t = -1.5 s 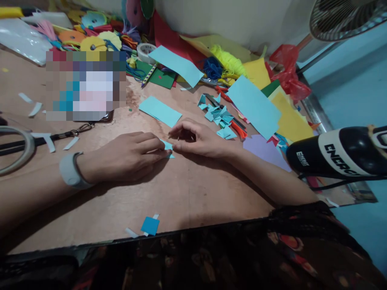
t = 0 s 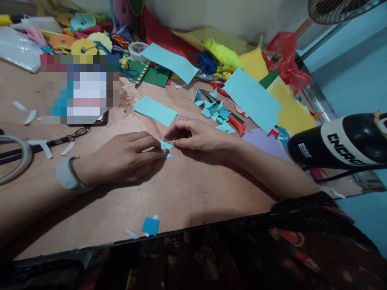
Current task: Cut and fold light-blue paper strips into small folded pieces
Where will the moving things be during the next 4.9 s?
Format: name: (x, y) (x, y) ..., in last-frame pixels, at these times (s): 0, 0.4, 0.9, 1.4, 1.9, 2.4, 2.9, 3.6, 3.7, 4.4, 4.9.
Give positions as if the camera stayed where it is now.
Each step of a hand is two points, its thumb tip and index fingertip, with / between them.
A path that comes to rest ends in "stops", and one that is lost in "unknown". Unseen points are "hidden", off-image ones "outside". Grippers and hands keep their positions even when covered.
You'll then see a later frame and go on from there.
small folded light-blue paper piece: (167, 148) (167, 148) (165, 149) (168, 140) (165, 142) (170, 146) stops
left hand: (156, 161)/(167, 156) (158, 159)/(171, 152) (153, 160)/(163, 155) (151, 149)/(156, 148) (158, 151)/(156, 152) (167, 162)/(169, 153) (167, 162)/(169, 157) (168, 161)/(168, 157) (167, 161)/(168, 157) (166, 161)/(169, 156) (165, 159)/(170, 153)
right hand: (173, 144)/(167, 142) (173, 146)/(167, 142) (173, 146)/(166, 142) (174, 126)/(173, 125) (171, 143)/(176, 143) (173, 145)/(171, 134) (174, 137)/(172, 134) (173, 138)/(172, 134) (173, 137)/(172, 135) (176, 145)/(175, 143) (182, 152)/(177, 151)

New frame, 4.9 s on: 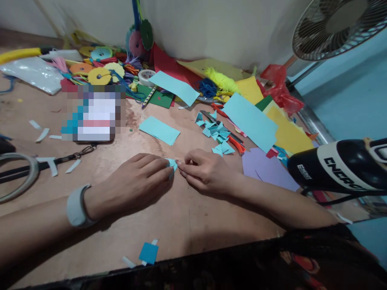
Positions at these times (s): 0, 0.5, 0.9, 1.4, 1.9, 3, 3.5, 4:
small folded light-blue paper piece: (172, 164) (173, 165) (173, 167) (173, 167) (172, 167) (169, 167) (168, 161) (176, 144)
left hand: (168, 179)/(173, 172) (170, 179)/(175, 170) (171, 177)/(173, 168) (171, 178)/(176, 167) (171, 179)/(175, 168) (159, 169)/(173, 158) (160, 160)/(163, 151) (181, 153)/(173, 149)
right hand: (184, 171)/(179, 170) (186, 168)/(177, 166) (187, 168)/(181, 168) (186, 172)/(183, 172) (188, 172)/(179, 166) (181, 166)/(179, 165) (176, 155)/(177, 158) (179, 150)/(182, 153)

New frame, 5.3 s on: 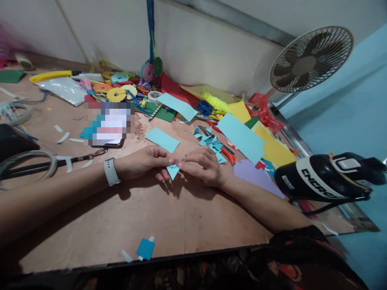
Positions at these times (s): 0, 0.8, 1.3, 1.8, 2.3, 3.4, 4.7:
small folded light-blue paper piece: (173, 170) (177, 174) (180, 161) (178, 161) (176, 162) (173, 163) (175, 158)
left hand: (181, 162)/(177, 167) (182, 165)/(168, 176) (180, 162)/(177, 172) (180, 161)/(177, 170) (178, 166)/(180, 168) (180, 170)/(180, 168) (180, 162)/(178, 167)
right hand: (185, 168)/(179, 168) (178, 185)/(168, 178) (176, 174)/(170, 174) (176, 169)/(174, 173) (177, 167)/(183, 156) (178, 163)/(182, 159) (181, 157)/(183, 160)

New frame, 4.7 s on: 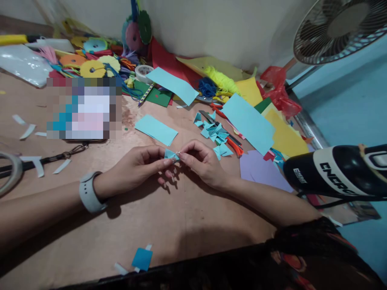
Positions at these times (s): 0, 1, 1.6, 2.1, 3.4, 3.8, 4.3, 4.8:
small folded light-blue paper piece: (171, 155) (172, 161) (174, 161) (172, 166) (172, 172) (175, 162) (173, 155) (174, 157)
left hand: (178, 162)/(176, 167) (181, 171)/(175, 180) (180, 169)/(175, 180) (182, 178)/(172, 185) (184, 185)/(180, 197) (182, 173)/(176, 181) (177, 165)/(172, 167) (175, 165)/(176, 159)
right hand: (179, 155)/(182, 157) (175, 160)/(181, 172) (176, 158)/(184, 171) (176, 165)/(182, 175) (175, 171)/(183, 182) (179, 161)/(184, 172) (178, 160)/(183, 161) (177, 160)/(183, 160)

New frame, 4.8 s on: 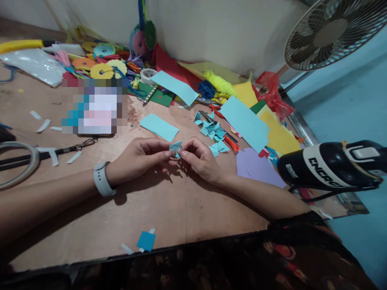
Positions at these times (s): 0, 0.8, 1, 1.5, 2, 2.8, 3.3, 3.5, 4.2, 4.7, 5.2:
small folded light-blue paper piece: (176, 149) (175, 154) (178, 154) (179, 156) (180, 157) (178, 166) (177, 173) (176, 176) (176, 167) (176, 173) (176, 169)
left hand: (177, 155)/(178, 152) (173, 154)/(177, 151) (176, 153)/(177, 148) (180, 154)/(174, 149) (180, 156)/(178, 156) (178, 183)/(176, 197) (180, 179)/(178, 191) (180, 184)/(178, 198) (183, 175)/(180, 189) (183, 178)/(180, 193) (183, 176)/(177, 190)
right hand: (179, 152)/(184, 153) (179, 156)/(181, 152) (178, 157)/(180, 152) (182, 148)/(185, 157) (180, 151)/(183, 162) (174, 179)/(178, 185) (175, 175)/(181, 183) (177, 178)/(184, 187) (180, 164)/(186, 178) (180, 174)/(188, 183) (178, 168)/(186, 179)

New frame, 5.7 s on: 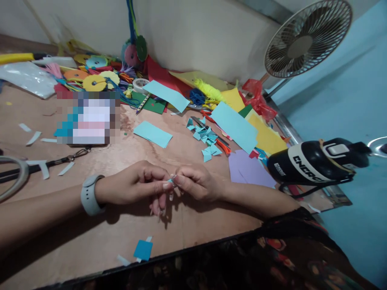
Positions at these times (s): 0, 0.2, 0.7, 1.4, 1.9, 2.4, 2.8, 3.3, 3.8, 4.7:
small folded light-blue paper piece: (171, 181) (174, 176) (184, 142) (187, 117) stops
light-blue paper strip: (152, 135) (152, 135) (152, 135) (152, 135) (153, 134) (153, 133) (153, 135) (164, 140) (162, 144) (168, 148)
left hand: (176, 187)/(167, 204) (176, 184)/(172, 197) (172, 162)/(170, 170) (162, 146)/(164, 140) (163, 158)/(160, 139) (164, 158)/(162, 140) (165, 158)/(164, 140) (159, 146)/(166, 142) (164, 160)/(165, 159) (160, 154)/(167, 135)
right hand: (174, 181)/(181, 190) (177, 181)/(183, 185) (187, 141)/(195, 152) (186, 136)/(183, 133) (173, 137)/(173, 128) (170, 139)/(167, 127) (170, 140)/(166, 139) (176, 141)/(173, 142) (178, 155)/(175, 157) (190, 154)/(188, 151)

